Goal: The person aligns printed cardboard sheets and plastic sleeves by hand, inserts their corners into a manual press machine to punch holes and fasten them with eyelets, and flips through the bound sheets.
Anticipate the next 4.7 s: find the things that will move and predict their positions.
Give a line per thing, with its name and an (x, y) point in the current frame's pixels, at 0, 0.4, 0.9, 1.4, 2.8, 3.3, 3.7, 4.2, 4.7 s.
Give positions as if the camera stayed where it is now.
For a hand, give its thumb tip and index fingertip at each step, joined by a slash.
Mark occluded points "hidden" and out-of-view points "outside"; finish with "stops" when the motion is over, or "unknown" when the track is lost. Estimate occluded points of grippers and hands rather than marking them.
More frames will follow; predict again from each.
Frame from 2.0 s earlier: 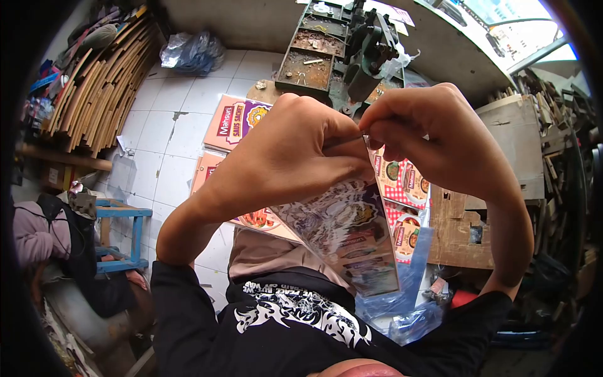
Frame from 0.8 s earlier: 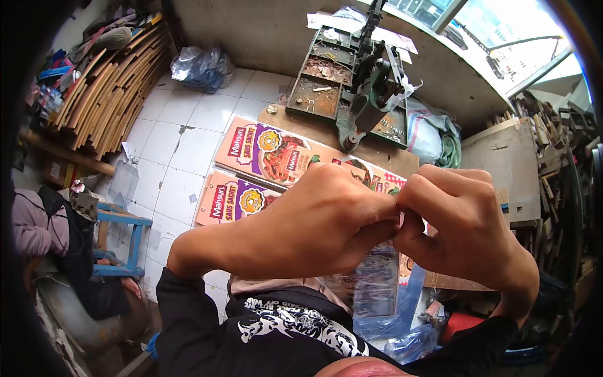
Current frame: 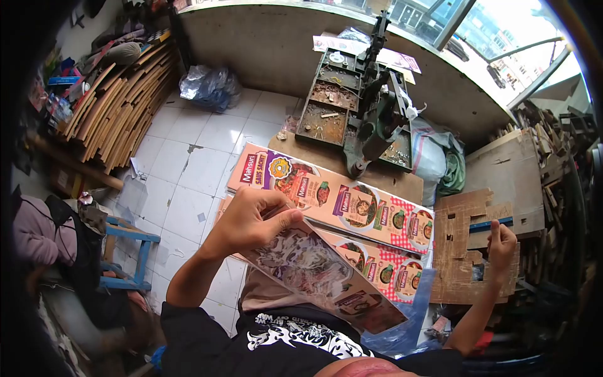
single printed cardboard sheet in plastic sleeve: (316, 273) (317, 284) (317, 289) (332, 283) (324, 259) (325, 269) hidden hidden hidden
stack of printed Mahsuri cardboard sheets: (347, 254) (347, 254) (347, 254) (347, 254) (328, 225) (335, 252) (350, 239) (344, 236) (354, 234)
left hand: (296, 215)/(292, 216) (243, 224)/(240, 241) (231, 222)/(225, 232) (238, 220)/(231, 236) (233, 215)/(225, 213) (226, 227)/(226, 230) (216, 213)/(217, 207) (226, 214)/(228, 207) (217, 206)/(225, 205)
right hand: (494, 221)/(491, 238) (438, 291)/(432, 295) (420, 317)/(402, 322) (444, 303)/(443, 296) (418, 274)/(419, 267) (425, 282)/(426, 274) (450, 279)/(456, 270) (440, 274)/(442, 264) (454, 272)/(446, 266)

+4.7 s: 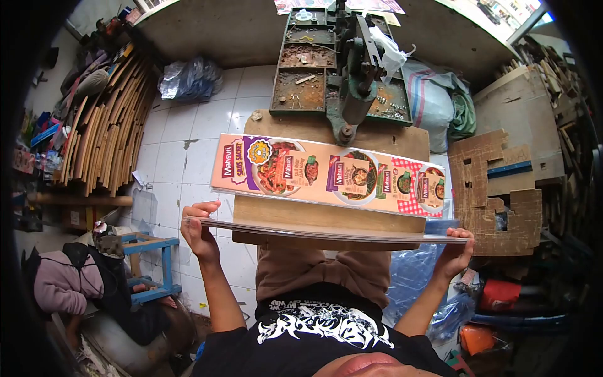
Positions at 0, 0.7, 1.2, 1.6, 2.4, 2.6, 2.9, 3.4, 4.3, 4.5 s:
left hand: (193, 219)/(204, 213) (194, 211)/(201, 218) (194, 213)/(200, 220) (194, 214)/(201, 221) (195, 214)/(201, 221) (196, 212)/(202, 219) (195, 212)/(202, 220) (187, 213)/(202, 218) (182, 220)/(183, 218) (182, 226)/(180, 218)

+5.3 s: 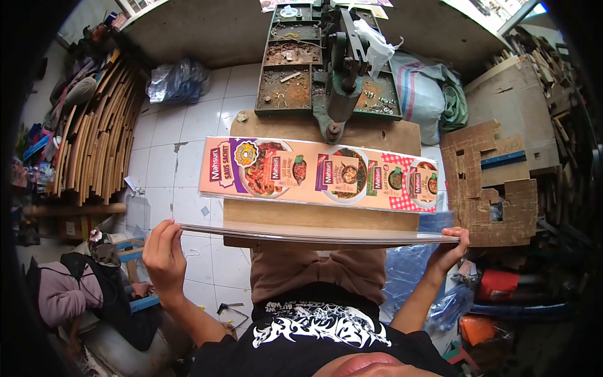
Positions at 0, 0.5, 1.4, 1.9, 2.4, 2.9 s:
left hand: (177, 231)/(175, 227) (175, 233)/(174, 227) (173, 235)/(171, 229) (176, 230)/(171, 224) (183, 229)/(194, 203) (197, 196)/(202, 200)
right hand: (466, 232)/(455, 234) (467, 232)/(455, 234) (467, 233)/(454, 236) (468, 233)/(453, 236) (470, 237)/(454, 234) (447, 212)/(443, 215)

